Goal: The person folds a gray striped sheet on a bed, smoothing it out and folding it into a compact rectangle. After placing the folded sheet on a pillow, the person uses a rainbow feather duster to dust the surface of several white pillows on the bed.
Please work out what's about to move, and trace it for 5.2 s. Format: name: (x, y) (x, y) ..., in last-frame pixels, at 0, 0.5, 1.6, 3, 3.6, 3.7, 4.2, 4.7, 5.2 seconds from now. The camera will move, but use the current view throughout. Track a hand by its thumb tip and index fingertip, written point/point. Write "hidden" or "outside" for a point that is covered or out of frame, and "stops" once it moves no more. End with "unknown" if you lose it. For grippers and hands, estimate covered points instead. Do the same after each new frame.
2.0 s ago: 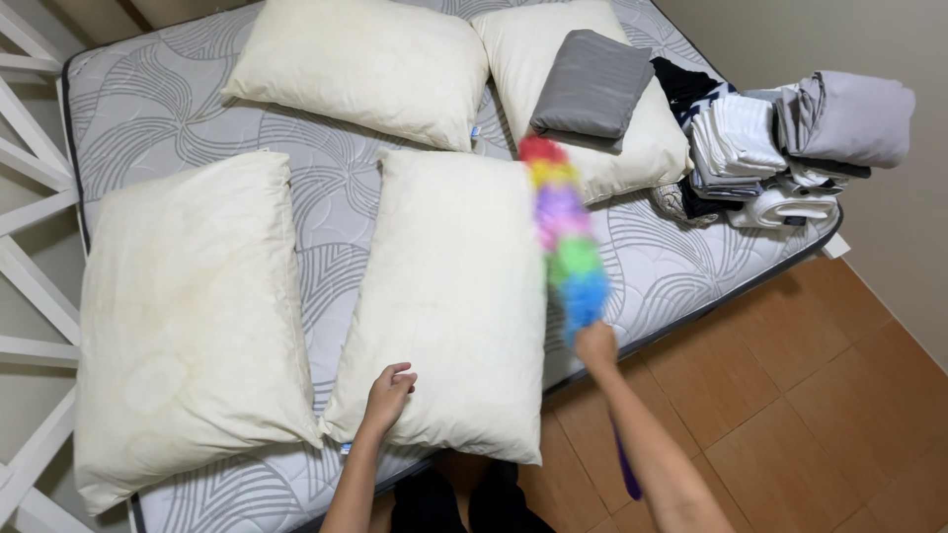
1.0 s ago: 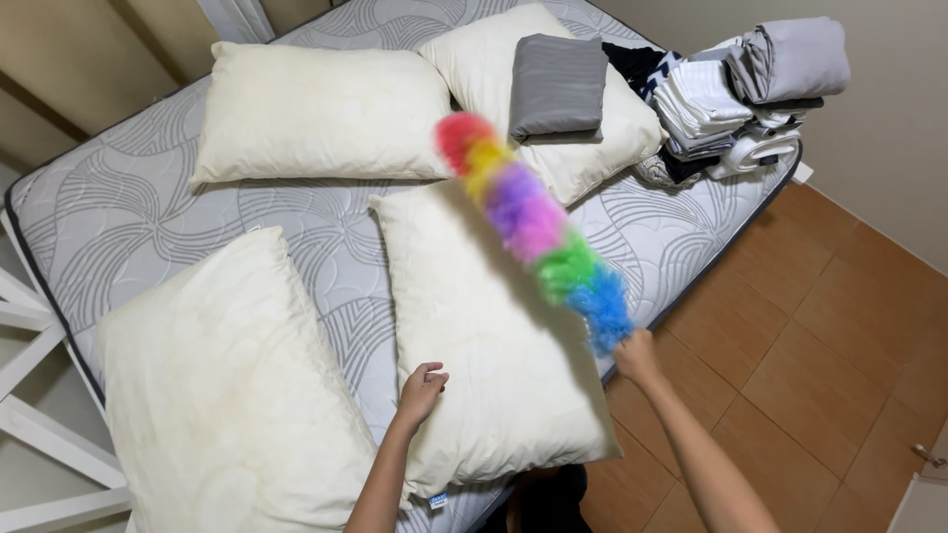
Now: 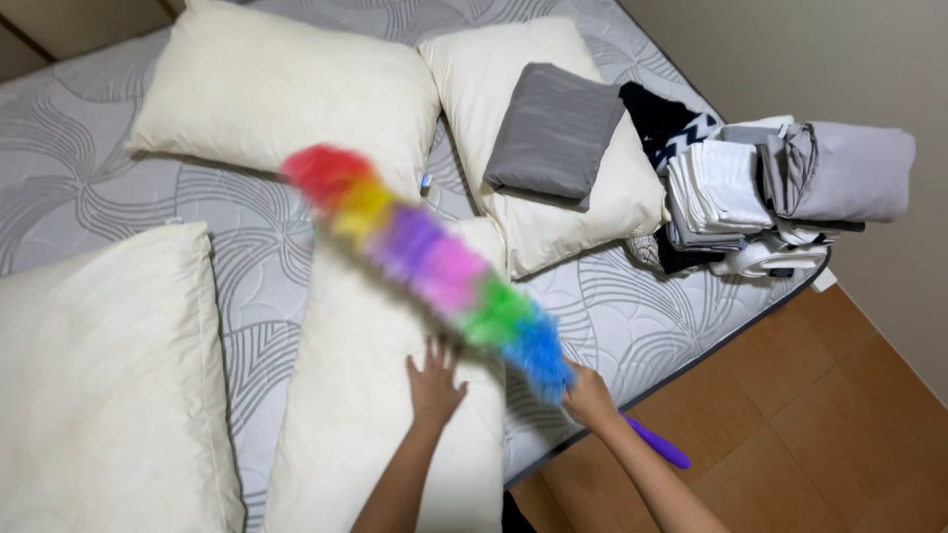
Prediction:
rainbow feather duster: (495, 314) (518, 316) (512, 326) (538, 374) (368, 304) (446, 295) (374, 335) (376, 417) (546, 401)
white pillow: (397, 392) (397, 392) (397, 392) (406, 390) (390, 407) (389, 413) (402, 408) (407, 392) (407, 392)
left hand: (465, 383)/(453, 348) (440, 375)/(422, 340) (433, 403)/(411, 360) (340, 426)/(329, 427) (339, 454)/(337, 441) (346, 462)/(347, 450) (341, 452)/(332, 446) (279, 446)/(277, 448) (309, 470)/(312, 469)
right hand: (560, 380)/(551, 359) (580, 371)/(577, 357) (547, 418)/(551, 418) (547, 477)/(548, 473) (412, 405)/(422, 405) (440, 394)/(448, 397) (416, 438)/(426, 433) (451, 485)/(451, 461) (532, 502)/(531, 511)

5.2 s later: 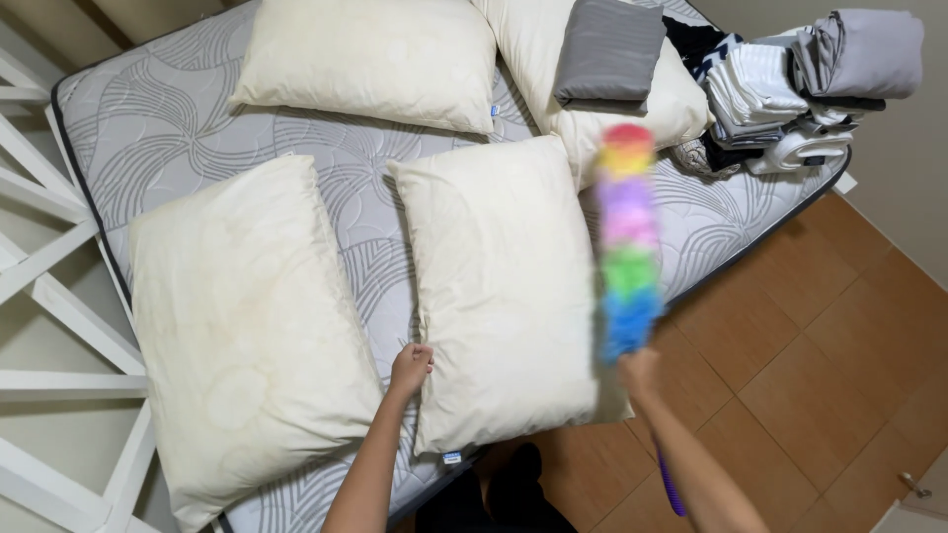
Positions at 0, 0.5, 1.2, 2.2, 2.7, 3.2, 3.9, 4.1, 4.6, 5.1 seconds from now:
rainbow feather duster: (630, 271) (590, 295) (598, 363) (706, 493) outside (745, 508) (418, 485) (504, 363) (637, 329) (661, 317)
left hand: (430, 351)/(430, 353) (438, 372)/(440, 373) (427, 405)/(425, 405) (430, 502)/(429, 501) outside outside (416, 504)/(413, 495) (410, 476)/(405, 470) (485, 427)/(479, 427) (536, 383)/(526, 383)
right hand: (627, 355)/(626, 364) (634, 355)/(637, 346) (664, 431)/(671, 426) outside outside outside (501, 518)/(503, 501) (556, 447)/(556, 426) (636, 420)/(634, 417) (682, 387)/(686, 392)

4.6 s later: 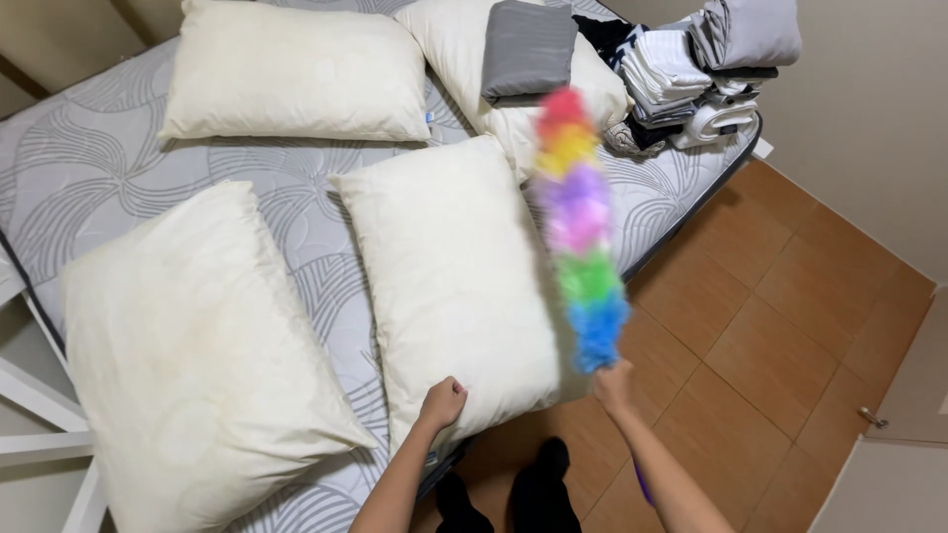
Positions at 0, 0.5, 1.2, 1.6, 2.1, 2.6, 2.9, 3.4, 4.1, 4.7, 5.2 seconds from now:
rainbow feather duster: (588, 278) (613, 275) (614, 283) (631, 293) (604, 268) (571, 273) (533, 213) (450, 265) (500, 204) (535, 176) (513, 220)
white pillow: (459, 284) (459, 284) (459, 284) (463, 265) (506, 166) (441, 278) (436, 278) (436, 278) (413, 255) (448, 235) (474, 252)
left hand: (465, 391)/(460, 392) (506, 343)/(498, 346) (572, 352)/(576, 324) (558, 296)/(564, 285) (507, 135)/(480, 136) (417, 408)/(392, 408) (402, 377)/(396, 381) (445, 371)/(396, 362) (432, 368)/(390, 348) (406, 308)/(397, 300) (411, 333)/(394, 304)
right hand: (599, 358)/(597, 358) (640, 334)/(645, 339) (651, 341)/(652, 348) (679, 348)/(681, 350) (646, 328)/(643, 328) (618, 330)/(614, 327) (539, 294)/(535, 296) (512, 303)/(504, 288) (522, 258)/(525, 265) (555, 262)/(550, 257) (542, 288)/(543, 278)

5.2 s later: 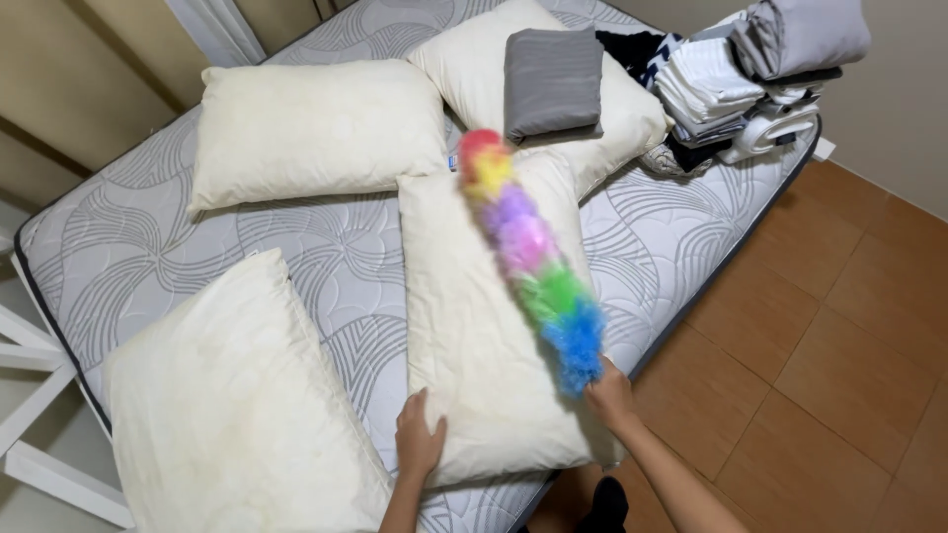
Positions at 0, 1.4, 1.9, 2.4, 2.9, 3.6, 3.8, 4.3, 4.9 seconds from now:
rainbow feather duster: (550, 292) (531, 270) (483, 288) (527, 381) (562, 393) (542, 512) (556, 472) (655, 382) (626, 367)
left hand: (445, 423)/(425, 391) (488, 456)/(467, 434) (489, 441)/(482, 422) (453, 431)/(447, 414) (430, 481)/(428, 465) outside/(471, 517) outside/(509, 520) (535, 530)/(530, 513) (463, 434)/(464, 423)
right hand: (589, 370)/(588, 356) (578, 331)/(583, 332) (548, 322)/(550, 321) (611, 407)/(603, 400) (623, 474)/(623, 467) outside outside/(644, 517) (698, 463)/(690, 457) (622, 422)/(630, 423)

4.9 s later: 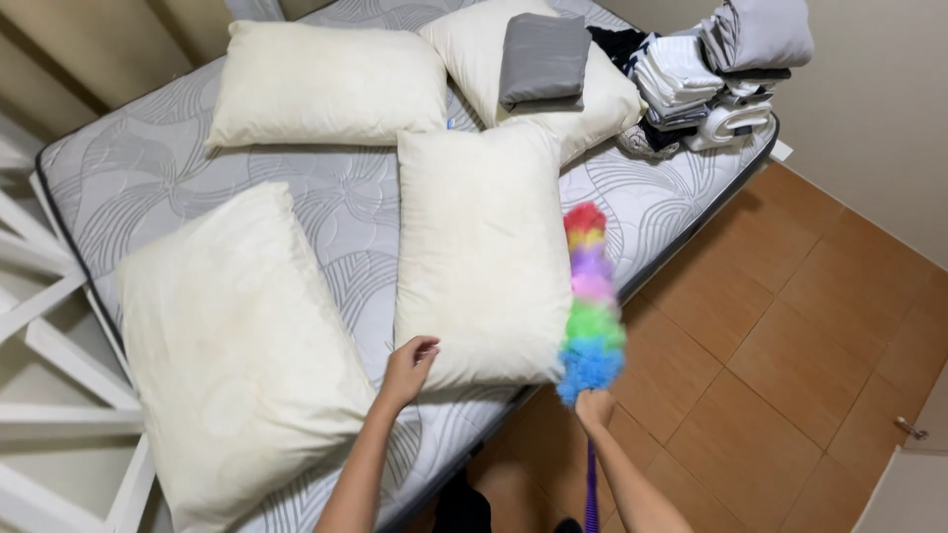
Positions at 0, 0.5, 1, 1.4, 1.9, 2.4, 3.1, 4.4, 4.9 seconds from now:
rainbow feather duster: (592, 321) (551, 269) (597, 282) (618, 280) (664, 420) (591, 398) (619, 278) (434, 162) (359, 195)
left hand: (434, 352)/(436, 344) (441, 327)/(443, 323) (454, 314)/(456, 309) (468, 341)/(471, 336) (507, 399)/(510, 391) (522, 422)/(525, 412) (481, 290)/(483, 285) (475, 275)/(473, 274) (362, 272)/(348, 265)
right hand: (585, 370)/(593, 374) (552, 330)/(549, 341) (565, 348)/(565, 355) (611, 342)/(611, 354) (648, 486)/(650, 504) (624, 479)/(622, 477) (637, 325)/(642, 330) (485, 216)/(484, 225) (396, 251)/(405, 222)

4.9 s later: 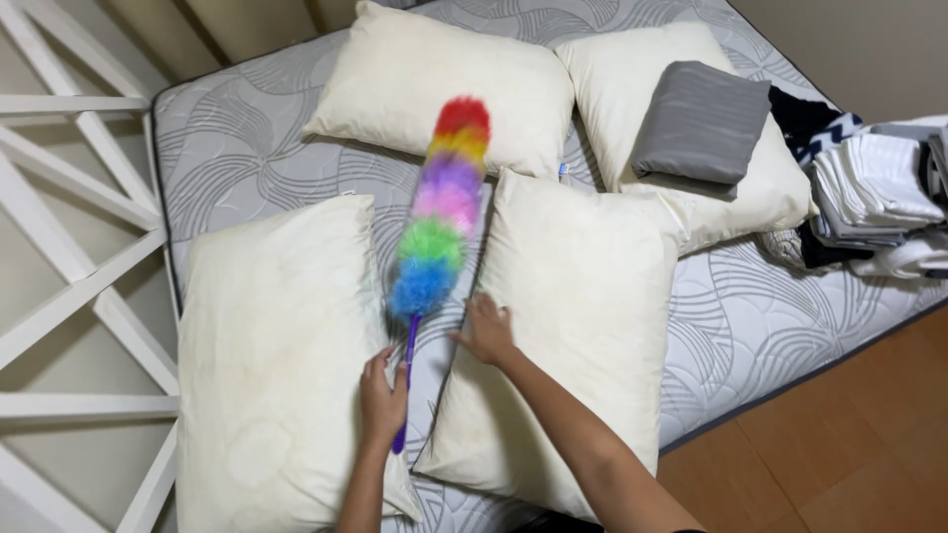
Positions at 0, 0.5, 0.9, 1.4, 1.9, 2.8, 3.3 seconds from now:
white pillow: (560, 338) (560, 338) (560, 338) (559, 339) (572, 319) stops
left hand: (401, 362)/(390, 346) (531, 336)/(514, 301) (531, 331)/(501, 297) (498, 324)/(489, 328) (584, 311)/(539, 291) (626, 288)/(574, 253) (625, 293)/(578, 251)
right hand: (448, 334)/(468, 298) (579, 334)/(608, 314) (609, 334)/(652, 326) (645, 330)/(644, 334) (700, 314)/(703, 310) (531, 228)/(526, 200) (570, 194)/(583, 172)

